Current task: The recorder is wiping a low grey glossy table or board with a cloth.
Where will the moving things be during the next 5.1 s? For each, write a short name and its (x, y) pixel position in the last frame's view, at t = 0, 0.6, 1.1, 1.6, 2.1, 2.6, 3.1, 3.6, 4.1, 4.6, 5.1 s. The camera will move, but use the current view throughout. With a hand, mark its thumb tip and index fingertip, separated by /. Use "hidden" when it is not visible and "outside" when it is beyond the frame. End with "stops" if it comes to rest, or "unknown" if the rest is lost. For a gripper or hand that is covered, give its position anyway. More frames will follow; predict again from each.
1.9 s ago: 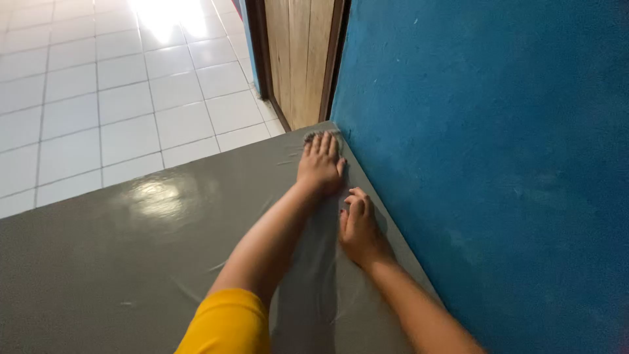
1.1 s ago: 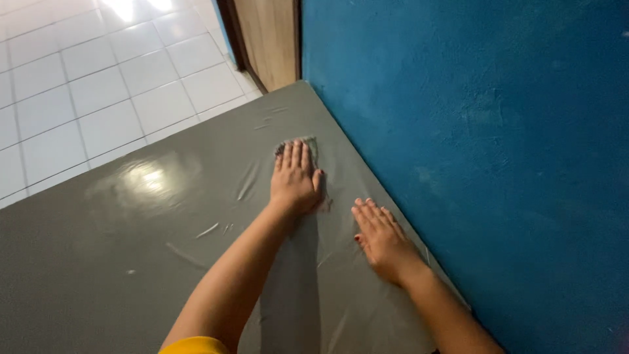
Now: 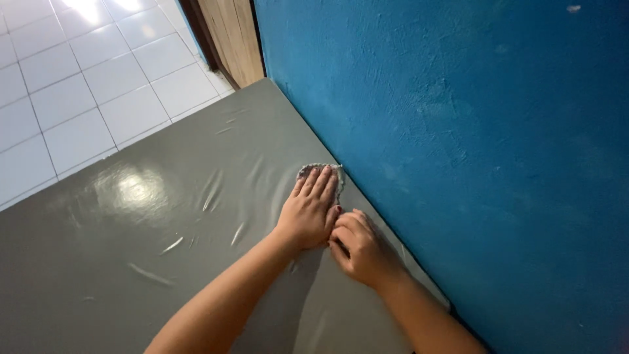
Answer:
small patterned cloth: (318, 195) (278, 129) (308, 184) (354, 270) (328, 246) (283, 168) (244, 114) (260, 168) (220, 136) (225, 206) (191, 234)
left hand: (336, 204)/(330, 172) (299, 129)/(279, 105) (328, 189)/(314, 159) (378, 292)/(375, 246) (347, 259)/(341, 222) (301, 171)/(290, 141) (263, 111)/(243, 87) (277, 175)/(272, 145) (237, 131)/(218, 110) (245, 213)/(234, 182) (212, 235)/(195, 206)
right hand: (330, 243)/(335, 237) (331, 247)/(340, 242) (345, 230)/(347, 232) (411, 244)/(387, 258) (371, 221)/(354, 237) (356, 240)/(357, 249) (350, 252)/(357, 262) (354, 246)/(359, 255) (341, 240)/(353, 255) (324, 230)/(336, 223) (263, 171)/(262, 159)

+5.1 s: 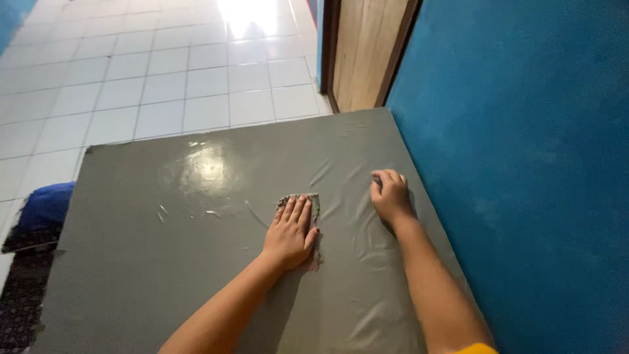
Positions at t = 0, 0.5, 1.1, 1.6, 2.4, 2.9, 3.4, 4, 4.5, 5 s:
small patterned cloth: (298, 224) (308, 147) (302, 192) (333, 147) (342, 145) (295, 187) (304, 133) (294, 184) (341, 155) (299, 155)
left hand: (316, 231)/(306, 201) (325, 146)/(312, 126) (318, 204)/(314, 175) (348, 153)/(342, 128) (359, 148)/(351, 123) (313, 196)/(307, 166) (325, 133)/(310, 112) (312, 192)/(305, 163) (357, 161)/(352, 136) (317, 158)/(307, 132)
right hand: (372, 186)/(372, 175) (372, 189)/(371, 185) (378, 185)/(376, 181) (381, 185)/(379, 177) (390, 187)/(386, 174) (385, 186)/(382, 176) (375, 188)/(385, 168) (378, 190)/(385, 173) (378, 189)/(386, 173) (380, 188)/(392, 168)

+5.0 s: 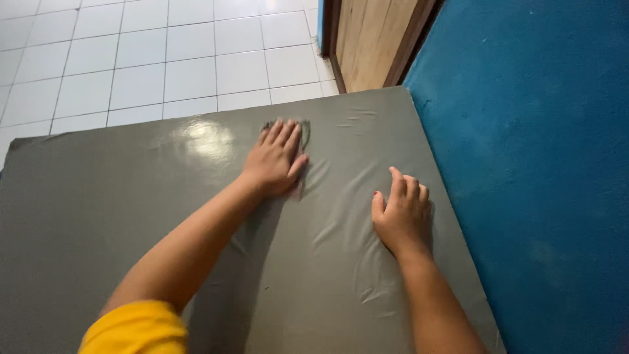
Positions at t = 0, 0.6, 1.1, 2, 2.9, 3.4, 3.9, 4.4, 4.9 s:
small patterned cloth: (284, 151) (329, 216) (327, 134) (289, 126) (346, 146) (298, 190) (321, 161) (236, 198) (218, 187)
left hand: (306, 156)/(295, 124) (347, 235)/(350, 198) (349, 134)/(335, 107) (310, 126)/(295, 100) (365, 151)/(354, 119) (319, 198)/(313, 165) (338, 169)/(329, 137) (254, 202)/(244, 170) (237, 187)/(223, 156)
right hand: (379, 196)/(394, 171) (379, 195)/(394, 170) (380, 194)/(396, 172) (390, 190)/(396, 173) (397, 192)/(395, 171) (395, 193)/(394, 173) (394, 192)/(390, 175) (393, 196)/(390, 177) (291, 197)/(293, 180)

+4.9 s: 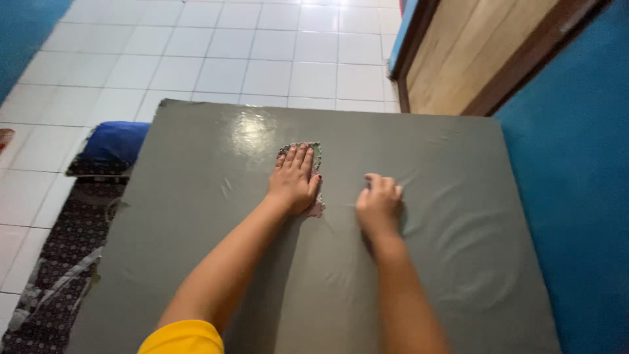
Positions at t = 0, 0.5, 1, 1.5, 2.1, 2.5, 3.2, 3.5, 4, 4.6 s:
small patterned cloth: (300, 174) (318, 144) (283, 182) (330, 177) (298, 158) (257, 190) (259, 197) (250, 154) (250, 211) (225, 173)
left hand: (317, 176)/(308, 148) (336, 144)/(326, 118) (303, 192)/(299, 162) (346, 182)/(342, 152) (315, 154)/(302, 129) (278, 192)/(266, 162) (276, 198)/(267, 170) (266, 150)/(251, 127) (270, 211)/(256, 182) (241, 169)/(224, 147)
right hand: (368, 194)/(370, 179) (356, 193)/(359, 179) (361, 195)/(362, 179) (358, 193)/(359, 178) (353, 198)/(355, 180) (316, 212)/(307, 195) (315, 214)/(307, 208) (316, 215)/(305, 206) (319, 216)/(313, 202) (326, 210)/(320, 197)

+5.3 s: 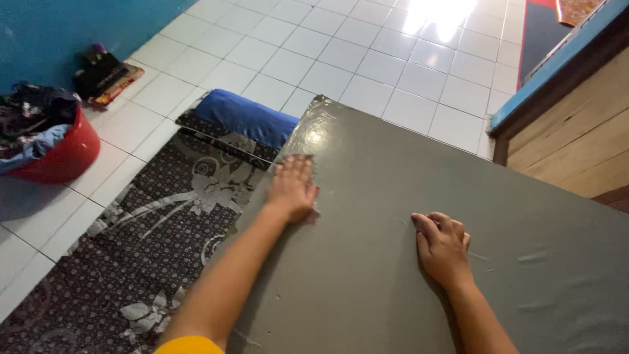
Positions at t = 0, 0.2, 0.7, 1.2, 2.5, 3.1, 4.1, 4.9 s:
small patterned cloth: (295, 184) (306, 221) (292, 186) (309, 245) (348, 221) (409, 253) (437, 204) (476, 298)
left hand: (313, 182)/(305, 155) (327, 225)/(323, 194) (313, 191)/(304, 162) (328, 254)/(324, 222) (366, 230)/(362, 198) (424, 267)/(425, 233) (458, 213)/(450, 182) (492, 320)/(496, 281)
right hand: (418, 235)/(414, 219) (419, 234)/(415, 219) (420, 235)/(415, 221) (420, 230)/(419, 219) (435, 293)/(433, 274) (451, 290)/(451, 272) (524, 327)/(532, 310) (572, 346)/(567, 336)

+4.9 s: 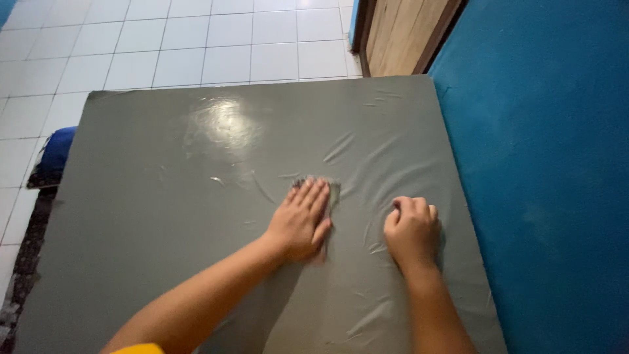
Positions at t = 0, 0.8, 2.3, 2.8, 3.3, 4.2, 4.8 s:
small patterned cloth: (312, 212) (356, 224) (431, 158) (374, 240) (385, 191) (378, 206) (379, 254)
left hand: (329, 224)/(326, 188) (370, 242)/(373, 204) (453, 169)/(449, 136) (389, 260)/(392, 221) (405, 201)/(400, 165) (397, 216)/(393, 181) (397, 275)/(396, 233)
right hand: (397, 211)/(397, 204) (406, 210)/(405, 195) (460, 199)/(459, 189) (451, 196)/(450, 186) (443, 189)/(441, 188) (453, 189)/(446, 187) (453, 187)/(446, 185)

